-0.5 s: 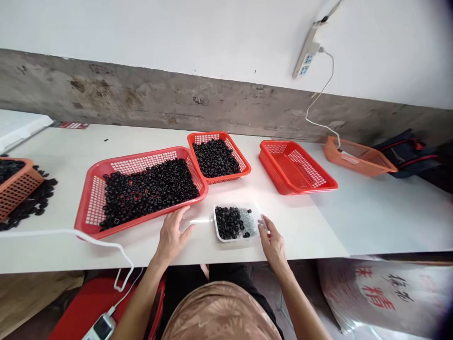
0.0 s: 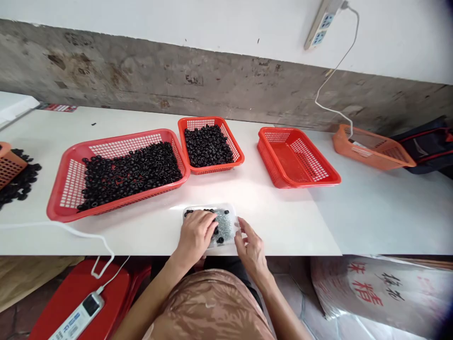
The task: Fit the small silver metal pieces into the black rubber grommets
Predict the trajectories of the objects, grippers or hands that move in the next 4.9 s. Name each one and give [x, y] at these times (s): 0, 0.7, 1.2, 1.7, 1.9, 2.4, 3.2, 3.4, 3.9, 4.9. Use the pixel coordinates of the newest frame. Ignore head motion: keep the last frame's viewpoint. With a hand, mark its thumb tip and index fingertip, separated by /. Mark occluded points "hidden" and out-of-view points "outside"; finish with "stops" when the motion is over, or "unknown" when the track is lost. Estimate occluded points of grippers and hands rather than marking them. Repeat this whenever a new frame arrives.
small white plastic tray of parts: [211, 227] [207, 236] [211, 231] stops
left hand: [215, 221]/[218, 217] [228, 223]/[230, 224] [204, 221]/[211, 217] [201, 223]/[207, 220] [202, 224]/[208, 222] [209, 227]/[212, 223] [216, 228]/[219, 229] [215, 226]/[218, 233] [216, 227]/[222, 224] [202, 222]/[200, 213]

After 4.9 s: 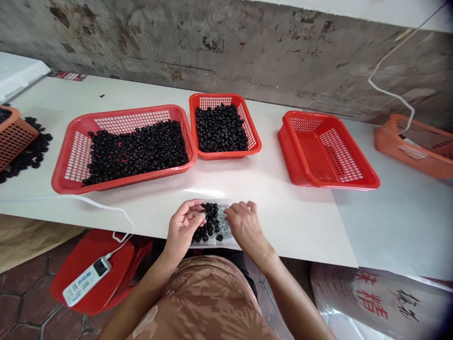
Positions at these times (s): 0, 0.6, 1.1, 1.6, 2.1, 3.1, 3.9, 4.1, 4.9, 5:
small silver metal piece: hidden [222, 219] [220, 219] [222, 220] [220, 222] [206, 231] [205, 234] [205, 234] [212, 226] [212, 226]
left hand: [204, 212]/[203, 202] [214, 220]/[220, 212] [215, 220]/[221, 219] [218, 222]/[224, 217] [213, 227]/[227, 213] [202, 228]/[204, 227] [203, 227]/[205, 227] [204, 229]/[206, 229] [214, 225]/[215, 227] [213, 225]/[214, 227]
right hand: [231, 214]/[227, 218] [226, 219]/[224, 223] [223, 221]/[223, 229] [226, 218]/[223, 222] [222, 225]/[224, 228] [219, 218]/[219, 219] [217, 227]/[215, 232] [217, 225]/[217, 232] [216, 229]/[217, 225] [215, 229]/[213, 224]

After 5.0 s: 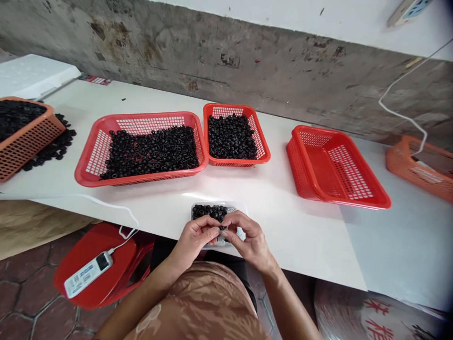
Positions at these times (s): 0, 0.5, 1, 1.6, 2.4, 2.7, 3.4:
left hand: [221, 227]/[221, 230] [223, 227]/[223, 232] [227, 231]/[228, 231] [229, 230]/[229, 230] [226, 228]/[225, 215] [227, 226]/[224, 215] [228, 228]/[228, 232]
right hand: [222, 231]/[221, 227] [227, 233]/[218, 224] [233, 232]/[225, 226] [233, 231]/[224, 225] [234, 228]/[225, 224] [228, 232]/[225, 219] [224, 231]/[224, 216]

